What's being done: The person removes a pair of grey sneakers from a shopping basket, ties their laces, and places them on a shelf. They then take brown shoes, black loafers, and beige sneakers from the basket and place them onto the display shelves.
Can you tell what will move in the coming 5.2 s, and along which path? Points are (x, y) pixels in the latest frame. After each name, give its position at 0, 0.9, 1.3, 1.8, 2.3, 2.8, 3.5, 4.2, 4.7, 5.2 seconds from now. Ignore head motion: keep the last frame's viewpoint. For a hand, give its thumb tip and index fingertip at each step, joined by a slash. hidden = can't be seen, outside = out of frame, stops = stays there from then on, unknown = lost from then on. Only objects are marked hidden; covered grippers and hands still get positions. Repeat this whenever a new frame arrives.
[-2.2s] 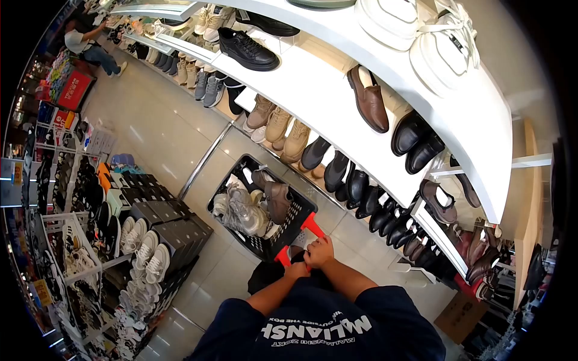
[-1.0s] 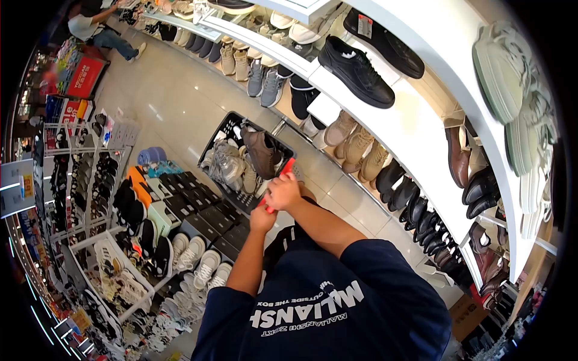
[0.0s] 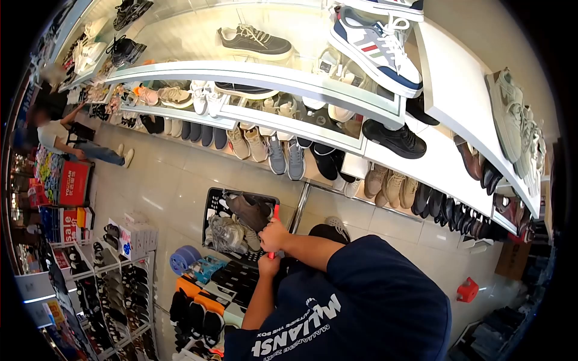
black shopping basket with red handle: (240, 224) (185, 202) (169, 197) stops
grey sneaker: (229, 234) (176, 210) (159, 202) (173, 208) (170, 205) (167, 192) (170, 146) (206, 141) (227, 115) (233, 105)
grey sneaker: (215, 231) (170, 209) (157, 206) (168, 214) (167, 212) (171, 207) (134, 165) (145, 117) (169, 87) (184, 65)
left hand: (277, 256)/(273, 257) (214, 242)/(212, 242) (197, 232)/(199, 233) (179, 230)/(196, 230) (180, 228)/(188, 222) (173, 221)/(179, 220) (141, 191)/(148, 181) (131, 158)/(146, 138) (155, 123)/(162, 109) (176, 118)/(187, 115)
right hand: (263, 243)/(268, 239) (202, 229)/(209, 225) (191, 224)/(196, 220) (177, 220)/(192, 213) (168, 209)/(180, 209) (170, 201)/(179, 189) (178, 186)/(189, 158) (196, 191)/(216, 172) (212, 165)/(232, 149) (216, 157)/(240, 138)

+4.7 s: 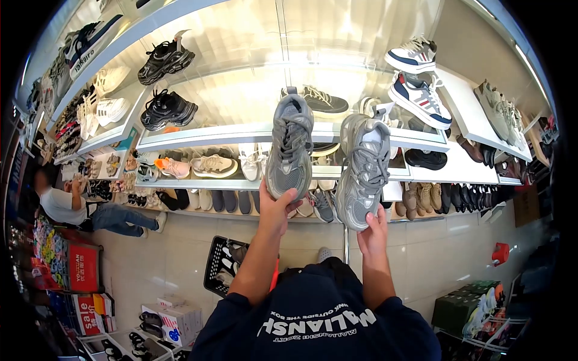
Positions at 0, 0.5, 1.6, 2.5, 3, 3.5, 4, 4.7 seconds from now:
grey sneaker: (364, 170) (359, 161) (343, 217) (346, 219) (342, 221) (345, 221) (343, 225) (351, 213)
grey sneaker: (291, 149) (293, 124) stops
left hand: (291, 188)/(278, 173) (304, 181)/(301, 178) (348, 241)/(324, 223) (348, 243)/(326, 225) (342, 245)/(325, 224) (340, 227)/(339, 212) (333, 230)/(333, 222) (355, 222)/(363, 209)
right hand: (366, 214)/(371, 197) (365, 206)/(371, 187) (363, 218)/(364, 204) (368, 212)/(368, 205) (360, 216)/(360, 210) (360, 230)/(359, 223) (364, 232)/(361, 227) (358, 225)/(357, 219)

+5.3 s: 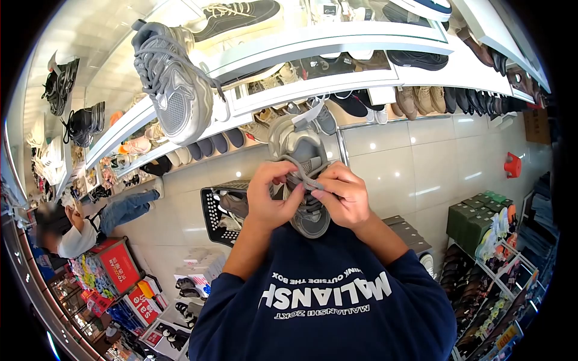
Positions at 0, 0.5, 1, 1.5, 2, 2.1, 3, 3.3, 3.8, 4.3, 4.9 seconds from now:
grey sneaker: (303, 173) (319, 172) (324, 177) (321, 177) (331, 169) (335, 167) (326, 167) (312, 165) (310, 153) (304, 160) (311, 162)
left hand: (299, 185)/(290, 165) (324, 186)/(323, 176) (313, 205)/(299, 211) (326, 193)/(324, 188) (333, 179)/(335, 175) (338, 176)/(341, 171) (321, 179)/(326, 173) (306, 177)/(306, 168) (300, 162)/(303, 152) (300, 177)/(298, 164) (307, 183)/(302, 172)
right hand: (315, 193)/(312, 186) (332, 184)/(328, 178) (334, 183)/(331, 175) (333, 188)/(329, 181) (343, 181)/(339, 174) (348, 178)/(345, 171) (336, 180)/(330, 165) (321, 177)/(315, 166) (316, 167)/(314, 161) (313, 179)/(313, 168) (322, 175)/(319, 171)

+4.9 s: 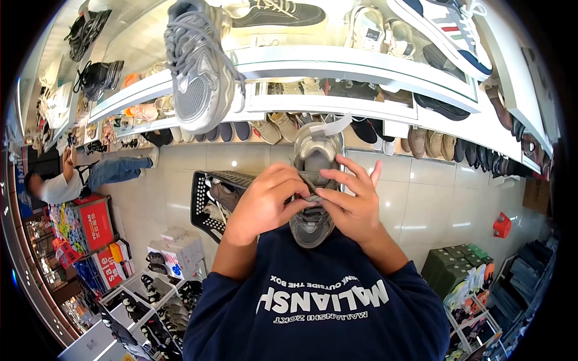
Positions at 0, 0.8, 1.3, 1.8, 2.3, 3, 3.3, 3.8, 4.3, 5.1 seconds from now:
grey sneaker: (314, 184) (310, 187) (299, 183) (275, 179) (256, 174) (234, 179) (250, 184) (224, 151) (85, 10) outside
left hand: (305, 203)/(304, 192) (293, 206)/(288, 198) (290, 229)/(279, 221) (257, 221)/(247, 215) (239, 227)/(225, 218) (212, 228)/(212, 198) (232, 206)/(244, 173) (224, 204)/(219, 146) (155, 75)/(158, 9) outside
right hand: (322, 199)/(320, 195) (332, 206)/(339, 210) (321, 200)/(326, 196) (303, 197)/(304, 189) (269, 210)/(265, 173) (249, 211)/(245, 175) (252, 214)/(266, 181) (232, 237)/(379, 224) (186, 7)/outside unknown

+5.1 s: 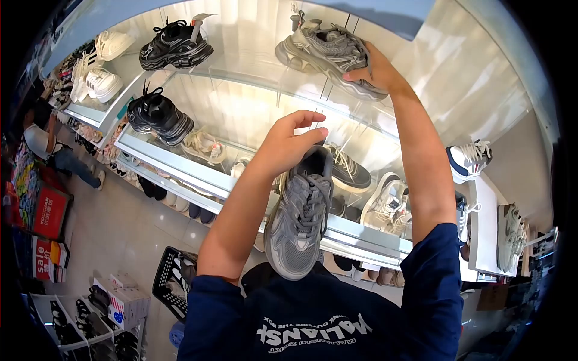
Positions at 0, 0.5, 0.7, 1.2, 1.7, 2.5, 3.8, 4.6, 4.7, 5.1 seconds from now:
grey sneaker: (331, 56) (323, 81) (323, 81) (323, 81) hidden hidden hidden hidden hidden hidden
grey sneaker: (300, 212) (302, 213) (302, 213) (304, 230) (296, 310) (288, 316) (273, 314) (267, 309) stops
left hand: (325, 130)/(322, 121) (304, 191)/(312, 173) (308, 191)/(311, 179) (287, 206)/(298, 204) (281, 312)/(284, 310) (271, 274)/(277, 285) (271, 295)/(272, 290) (252, 302)/(245, 300) (250, 301)/(246, 297) (263, 300)/(262, 295)
right hand: (346, 76)/(353, 43) (364, 92)/(379, 60) (333, 199)/(328, 174) (350, 242)/(353, 240) (325, 310)/(330, 306) (292, 287)/(297, 277) (276, 294)/(283, 289) (272, 288)/(271, 279) (271, 286)/(269, 277) (271, 289)/(279, 277)

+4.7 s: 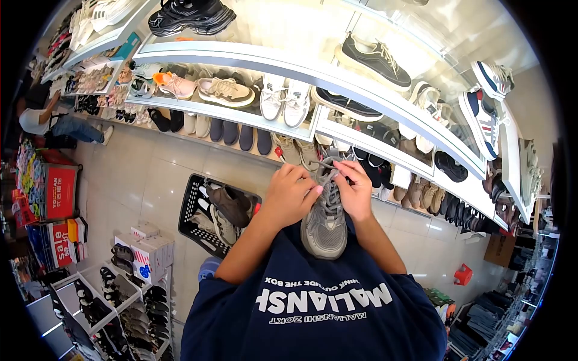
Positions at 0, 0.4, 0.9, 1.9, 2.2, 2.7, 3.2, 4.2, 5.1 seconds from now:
grey sneaker: (325, 208) (327, 208) (329, 210) (336, 205) (344, 208) (336, 210) (338, 206) (384, 200) (449, 160)
left hand: (319, 190)/(313, 187) (333, 187)/(331, 180) (340, 195)/(344, 180) (336, 188)/(337, 178) (350, 200)/(343, 189) (328, 215)/(326, 202) (334, 231)/(327, 223) (384, 225)/(384, 219) (454, 213)/(453, 209)
right hand: (335, 174)/(334, 162) (338, 176)/(346, 159) (346, 194)/(358, 165) (350, 191)/(359, 178) (361, 189)/(365, 184) (373, 209)/(374, 206) (369, 204)/(371, 199) (406, 193)/(410, 189) (418, 187)/(472, 174)

